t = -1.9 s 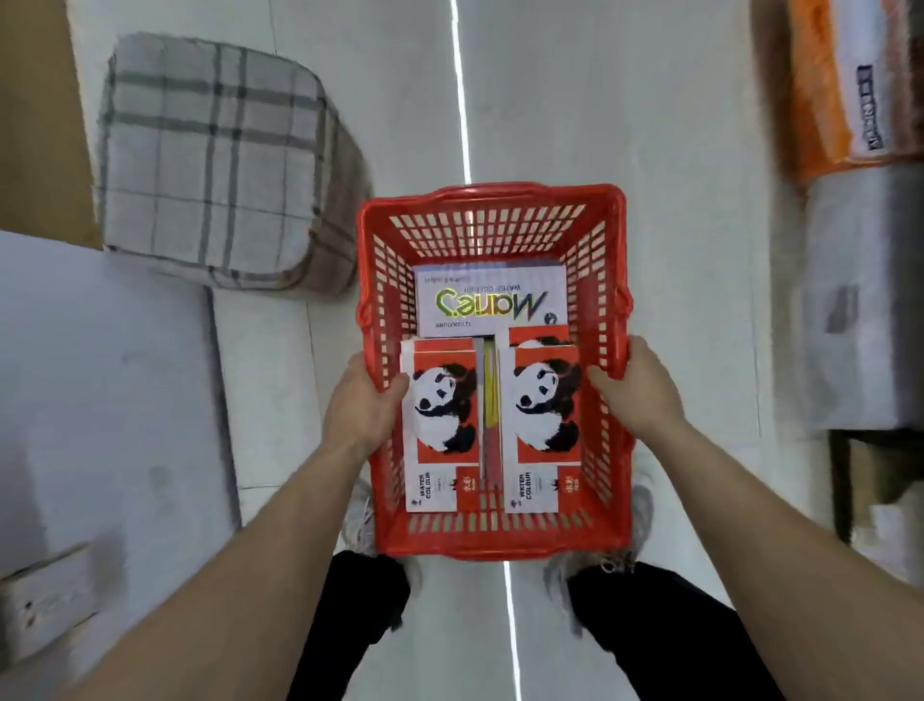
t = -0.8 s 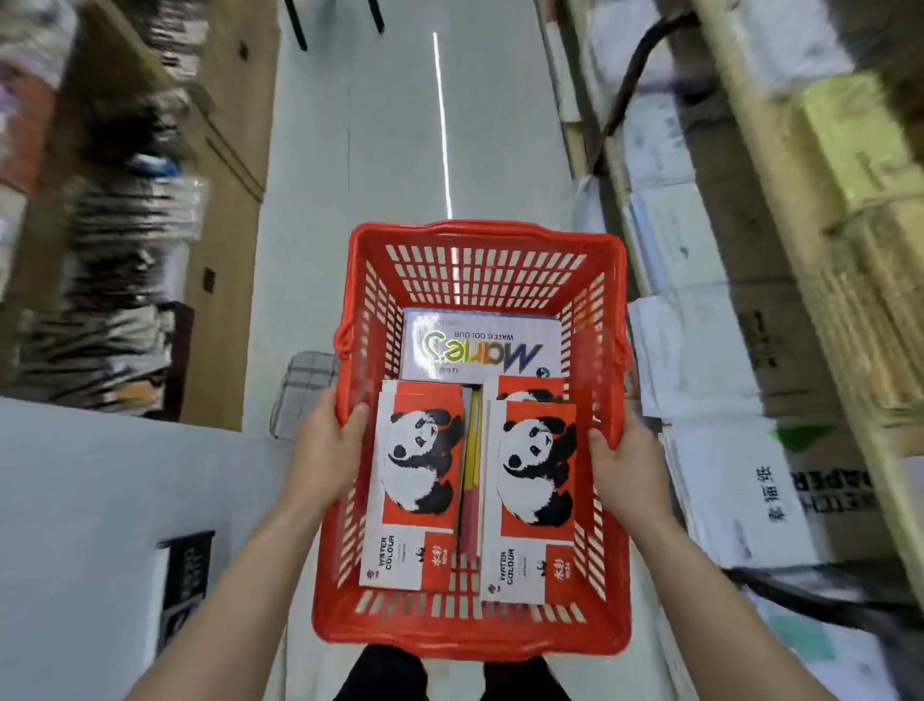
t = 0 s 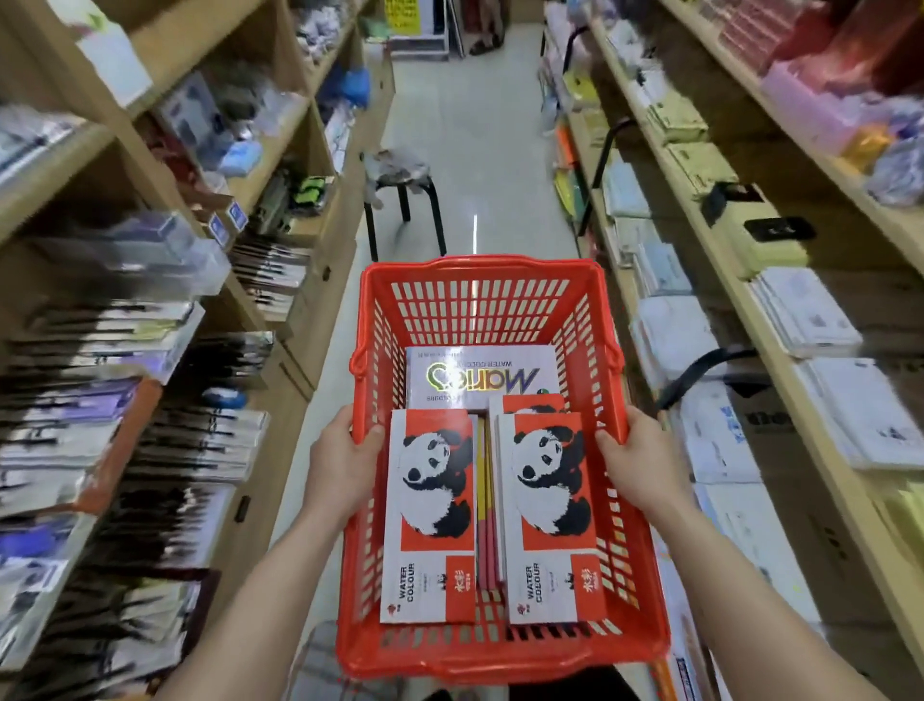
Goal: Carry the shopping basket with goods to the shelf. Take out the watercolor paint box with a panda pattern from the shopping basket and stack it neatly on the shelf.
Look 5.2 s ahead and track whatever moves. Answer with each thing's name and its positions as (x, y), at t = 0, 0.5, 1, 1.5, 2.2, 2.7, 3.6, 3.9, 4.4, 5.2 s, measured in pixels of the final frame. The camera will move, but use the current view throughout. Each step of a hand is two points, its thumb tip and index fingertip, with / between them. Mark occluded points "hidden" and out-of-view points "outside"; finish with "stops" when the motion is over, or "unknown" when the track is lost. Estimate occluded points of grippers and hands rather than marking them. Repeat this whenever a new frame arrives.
red shopping basket: (495, 465) (468, 207) (422, 103) (401, 79) (391, 104) stops
stack of panda watercolor boxes: (429, 515) (429, 515) (429, 515) (429, 515) (429, 515) (429, 515) (371, 110) (372, 108) (381, 88) (363, 89)
stack of panda watercolor boxes: (550, 513) (550, 513) (550, 513) (550, 513) (550, 513) (550, 513) (550, 513) (550, 513) (550, 513) (397, 118)
left hand: (381, 420)/(386, 413) (391, 192)/(395, 186) (368, 93)/(369, 89) (360, 72)/(362, 71) (359, 105)/(361, 105) (359, 105)/(355, 102) (357, 99)/(354, 100) (361, 98)/(355, 103) (378, 87)/(373, 91) (363, 83)/(353, 86)
right hand: (604, 431)/(594, 425) (534, 193)/(529, 191) (474, 98)/(472, 99) (441, 82)/(439, 82) (421, 104)/(422, 106) (394, 90)/(398, 89) (369, 104)/(372, 105) (374, 101)/(376, 102) (384, 81)/(388, 78) (395, 115)/(414, 119)

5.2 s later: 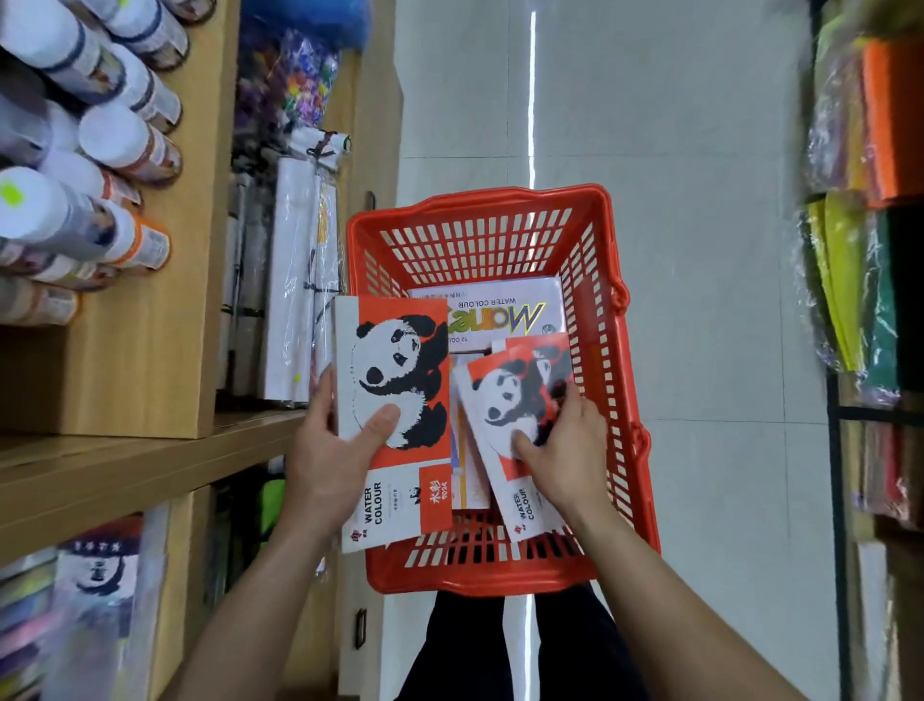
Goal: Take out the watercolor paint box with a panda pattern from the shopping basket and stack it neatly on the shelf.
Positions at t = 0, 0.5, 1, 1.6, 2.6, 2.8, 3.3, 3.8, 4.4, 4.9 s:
stack of panda watercolor boxes: (394, 419) (371, 449) (347, 473) outside hidden hidden hidden hidden hidden hidden
stack of panda watercolor boxes: (517, 438) (503, 431) (489, 445) (485, 478) hidden hidden hidden hidden hidden hidden
left hand: (392, 406)/(345, 365) (367, 435)/(335, 405) (352, 457)/(325, 428) (242, 568)/(218, 533) unknown
right hand: (514, 437)/(566, 396) (498, 422)/(561, 407) (480, 443)/(537, 415) (478, 496)/(506, 414) unknown

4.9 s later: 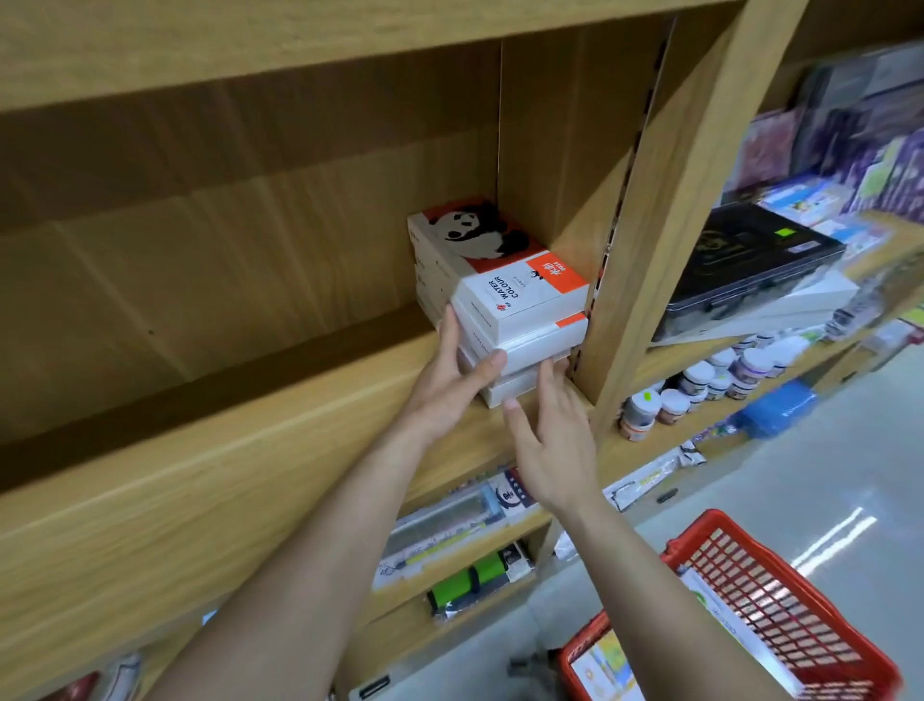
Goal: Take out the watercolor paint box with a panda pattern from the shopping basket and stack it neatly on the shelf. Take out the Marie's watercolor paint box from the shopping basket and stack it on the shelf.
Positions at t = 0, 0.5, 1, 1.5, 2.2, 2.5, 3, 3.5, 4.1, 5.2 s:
stack of Marie's watercolor boxes: (736, 622) (736, 622) (736, 622) (736, 622) (731, 629) (731, 624) (734, 624) (748, 611) (749, 696) outside
blue paint box with building picture: hidden hidden hidden hidden hidden hidden hidden hidden (748, 618) (772, 632)
left hand: (517, 351)/(461, 298) (511, 373)/(460, 298) (540, 495)/(536, 465) (645, 636)/(640, 600) (660, 586)/(660, 553) (661, 582)/(667, 555) (661, 586)/(669, 557) (660, 587)/(665, 557) (668, 576)/(666, 556) (749, 615)/(752, 596)
right hand: (509, 397)/(544, 350) (515, 389)/(551, 330) (625, 514)/(644, 478) outside (712, 607)/(733, 630) (710, 602)/(726, 624) (712, 622)/(736, 627) (724, 627)/(746, 615) outside outside

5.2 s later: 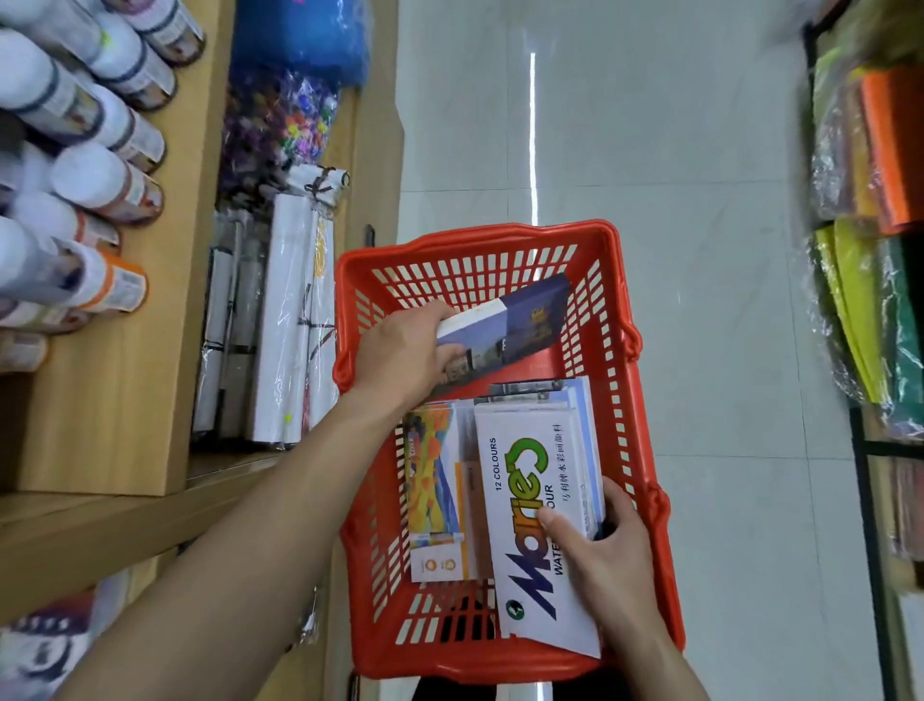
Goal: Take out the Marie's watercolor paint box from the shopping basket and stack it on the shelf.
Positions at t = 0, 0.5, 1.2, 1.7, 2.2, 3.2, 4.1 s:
stack of Marie's watercolor boxes: (541, 517) (561, 611) hidden hidden hidden hidden hidden
blue paint box with building picture: (491, 335) (327, 486) hidden hidden hidden hidden hidden
left hand: (464, 341)/(452, 312) (287, 508)/(253, 471) unknown
right hand: (537, 522)/(572, 480) (573, 603)/(580, 489) unknown

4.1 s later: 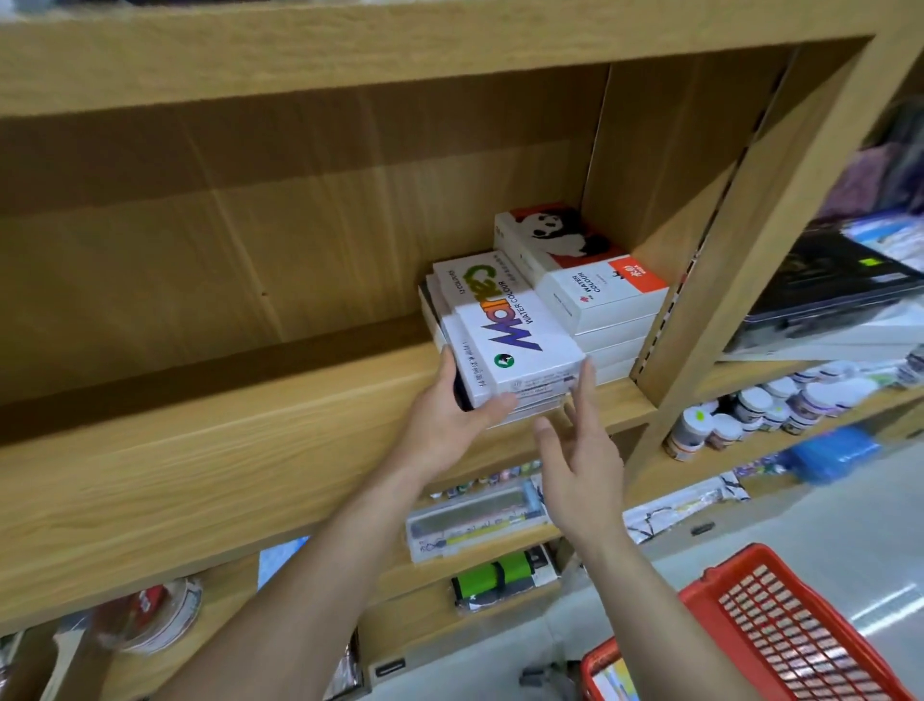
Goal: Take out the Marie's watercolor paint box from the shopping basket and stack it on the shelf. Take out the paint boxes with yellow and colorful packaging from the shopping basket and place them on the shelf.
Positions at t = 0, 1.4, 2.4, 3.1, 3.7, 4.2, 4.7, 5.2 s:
blue paint box with building picture: (469, 387) (508, 407) stops
stack of colorful landscape paint boxes: (618, 684) (618, 684) (659, 677) (668, 674) (701, 674) outside outside outside
left hand: (519, 397)/(485, 341) (643, 689)/(632, 648) (660, 620)/(659, 602) (662, 620)/(660, 603) (678, 642)/(656, 601) outside/(793, 691) outside/(703, 685) outside
right hand: (540, 412)/(587, 354) outside (671, 656)/(681, 657) (674, 648)/(684, 649) (700, 672)/(717, 641) outside outside outside

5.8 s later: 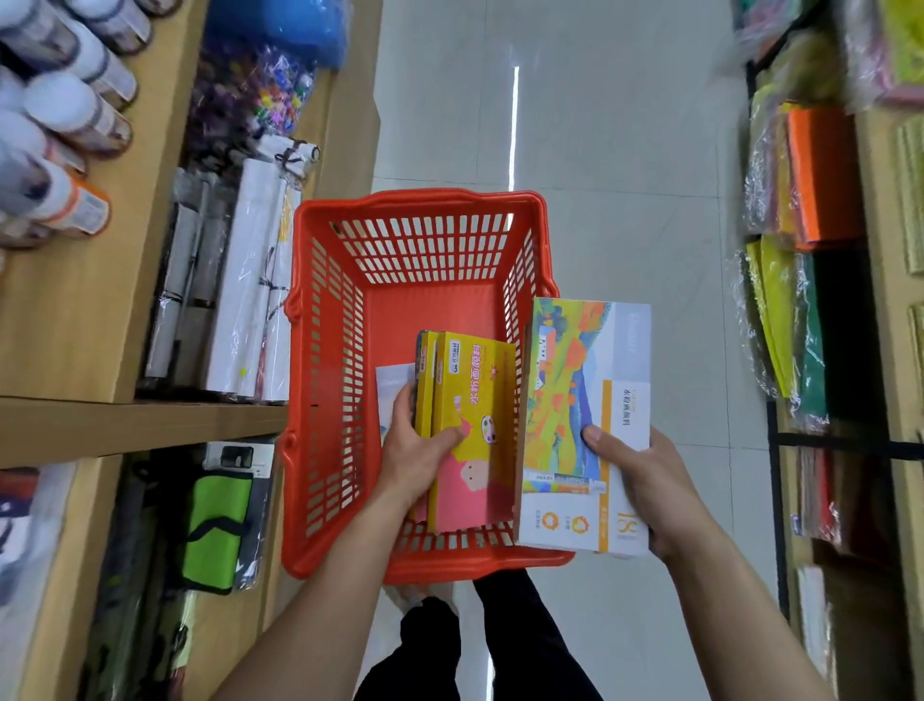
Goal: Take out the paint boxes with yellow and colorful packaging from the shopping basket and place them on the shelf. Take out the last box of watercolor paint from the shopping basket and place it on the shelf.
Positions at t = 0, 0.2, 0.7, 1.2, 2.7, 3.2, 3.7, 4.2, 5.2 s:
stack of colorful landscape paint boxes: (585, 425) (565, 431) hidden hidden hidden hidden hidden hidden hidden
stack of yellow and pink paint boxes: (466, 431) (428, 434) hidden hidden hidden hidden hidden hidden hidden
left hand: (467, 431)/(430, 386) (424, 437)/(366, 373) unknown
right hand: (580, 434)/(581, 422) (564, 438)/(563, 422) outside unknown

